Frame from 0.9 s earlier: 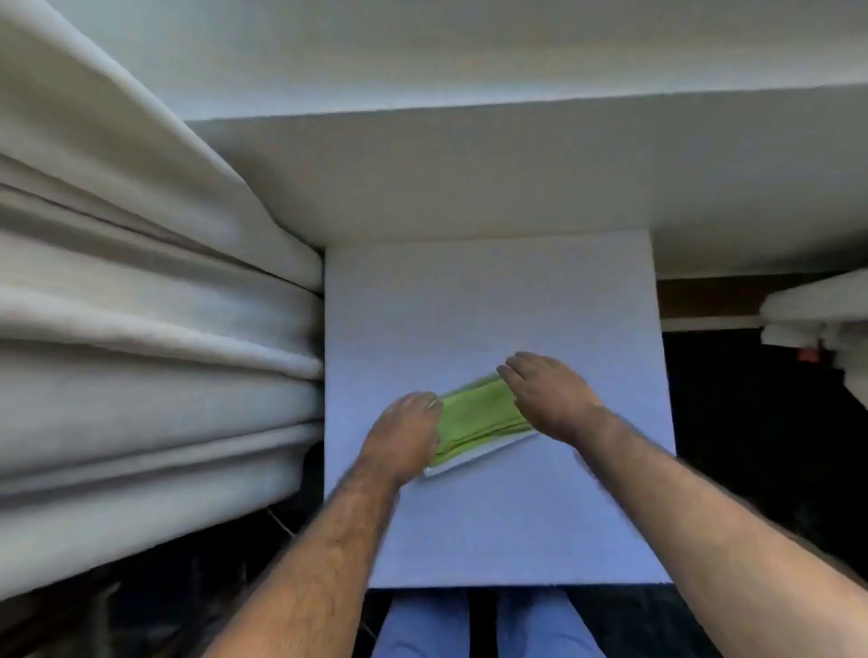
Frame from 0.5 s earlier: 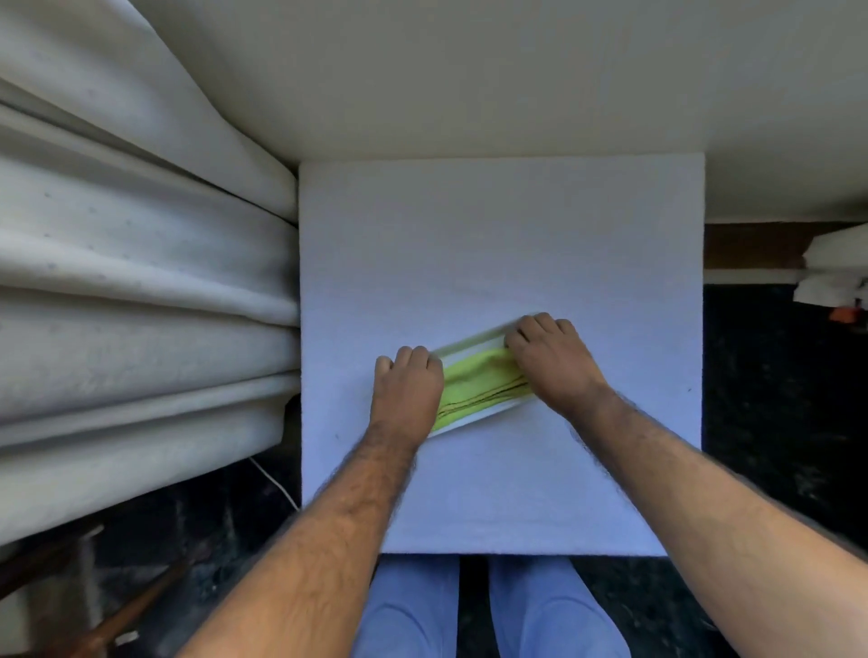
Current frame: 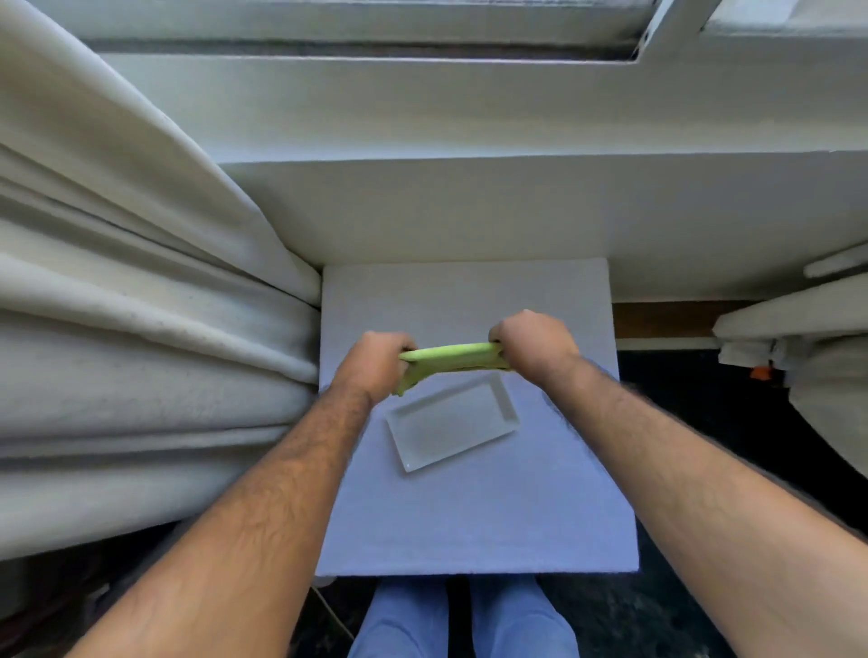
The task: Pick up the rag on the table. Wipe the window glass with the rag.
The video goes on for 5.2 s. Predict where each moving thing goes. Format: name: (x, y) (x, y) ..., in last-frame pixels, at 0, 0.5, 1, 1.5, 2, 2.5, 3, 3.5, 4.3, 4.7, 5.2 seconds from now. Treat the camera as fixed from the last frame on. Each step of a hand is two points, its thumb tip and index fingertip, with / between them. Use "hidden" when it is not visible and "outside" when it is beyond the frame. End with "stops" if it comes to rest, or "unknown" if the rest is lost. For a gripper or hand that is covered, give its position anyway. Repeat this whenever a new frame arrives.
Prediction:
folded green rag: (452, 361) outside hidden hidden hidden hidden hidden hidden hidden hidden hidden
left hand: (399, 365)/(413, 361) outside unknown
right hand: (519, 347)/(503, 348) outside unknown

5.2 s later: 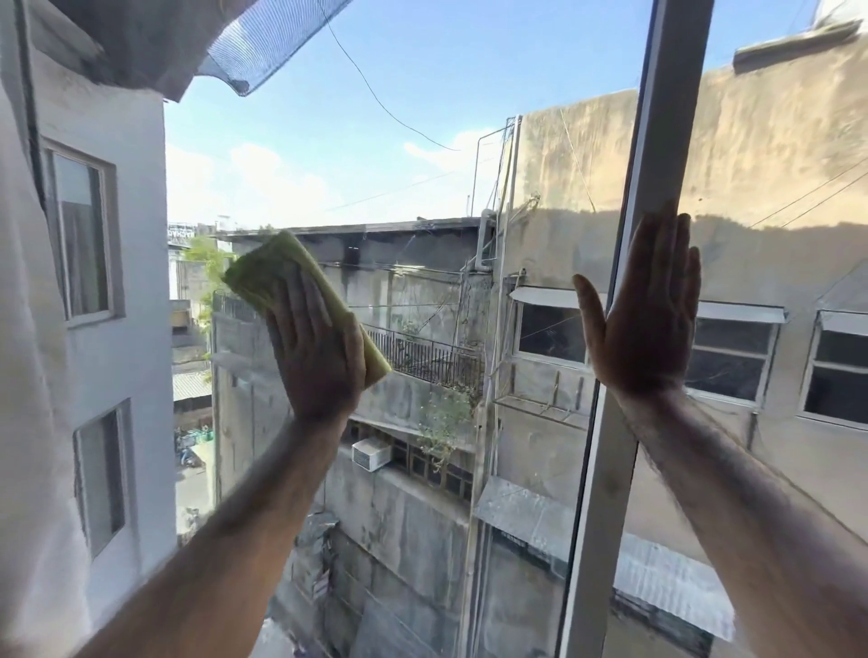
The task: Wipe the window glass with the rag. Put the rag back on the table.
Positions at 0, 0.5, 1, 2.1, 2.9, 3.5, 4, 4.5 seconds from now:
folded green rag: (308, 320) (427, 237) (383, 243) (479, 288) (355, 347) (467, 282) (476, 284) (460, 282)
left hand: (350, 316)/(305, 275) (469, 250)/(455, 188) (433, 244)/(401, 187) (510, 315)/(514, 256) (390, 361)/(375, 306) (463, 270)/(493, 231) (462, 241)/(454, 205) (405, 262)/(390, 270)
right hand: (587, 269)/(666, 215) (585, 269)/(664, 215) (586, 269)/(665, 215) (588, 268)/(665, 217) (587, 269)/(666, 215) (589, 270)/(666, 217) (581, 280)/(662, 219) (531, 325)/(534, 322)

